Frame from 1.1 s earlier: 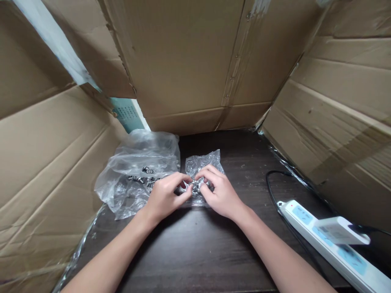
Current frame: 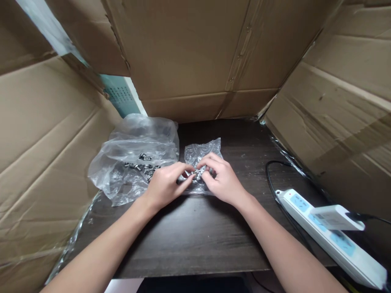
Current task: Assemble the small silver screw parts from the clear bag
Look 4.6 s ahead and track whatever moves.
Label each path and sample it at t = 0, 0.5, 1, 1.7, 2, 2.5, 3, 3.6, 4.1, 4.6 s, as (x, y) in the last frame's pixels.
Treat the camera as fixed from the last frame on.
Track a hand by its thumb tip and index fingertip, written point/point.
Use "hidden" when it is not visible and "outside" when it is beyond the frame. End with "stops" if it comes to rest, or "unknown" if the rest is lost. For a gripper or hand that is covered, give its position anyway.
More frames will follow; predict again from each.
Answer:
left hand: (193, 176)/(193, 172) (192, 175)/(193, 171) (192, 174)/(192, 172) (191, 175)/(193, 171) (194, 176)/(194, 173) (195, 178)/(197, 173) (197, 182)/(199, 173) (196, 181)/(198, 177) (191, 183)/(196, 174) (189, 183)/(192, 179)
right hand: (205, 171)/(196, 172) (210, 167)/(199, 168) (203, 171)/(197, 176) (201, 170)/(199, 178) (200, 170)/(204, 180) (201, 173)/(207, 183) (200, 175)/(207, 185) (199, 177)/(209, 185) (203, 174)/(215, 181) (200, 178)/(208, 187)

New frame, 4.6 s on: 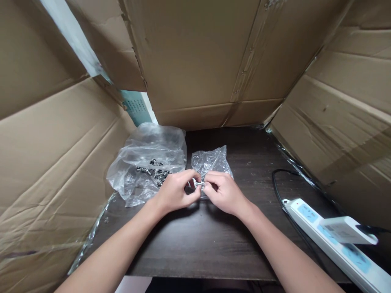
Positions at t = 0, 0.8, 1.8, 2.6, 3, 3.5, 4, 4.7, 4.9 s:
small silver screw assembly: (201, 184) (202, 179) (201, 177) (199, 175) (200, 174) stops
left hand: (197, 188)/(200, 184) (198, 181)/(200, 177) (198, 180)/(199, 177) (197, 178)/(201, 173) (196, 177)/(199, 172) (200, 182)/(202, 174) stops
right hand: (207, 183)/(215, 192) (204, 175)/(213, 187) (204, 177)/(204, 179) (203, 177)/(201, 175) (205, 175)/(203, 180) (205, 177)/(208, 187) (207, 174)/(207, 184) (208, 176)/(204, 178) (208, 176)/(205, 181)

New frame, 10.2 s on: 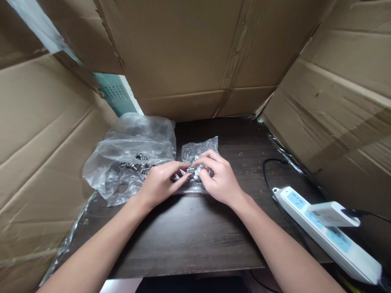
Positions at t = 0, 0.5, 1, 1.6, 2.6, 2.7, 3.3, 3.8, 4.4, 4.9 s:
right hand: (204, 169)/(192, 168) (200, 171)/(192, 170) (201, 171)/(192, 169) (199, 167)/(192, 170) (197, 168)/(191, 170) (197, 168)/(191, 170) (223, 157)/(203, 162) unknown

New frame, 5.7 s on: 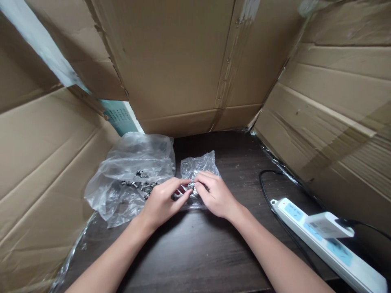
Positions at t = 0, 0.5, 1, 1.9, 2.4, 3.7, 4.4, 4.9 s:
right hand: (196, 182)/(197, 192) (197, 184)/(196, 192) (193, 184)/(192, 190) (194, 186)/(190, 187) (194, 183)/(199, 194) (197, 183)/(197, 191) (195, 187)/(192, 189) (194, 185)/(192, 190)

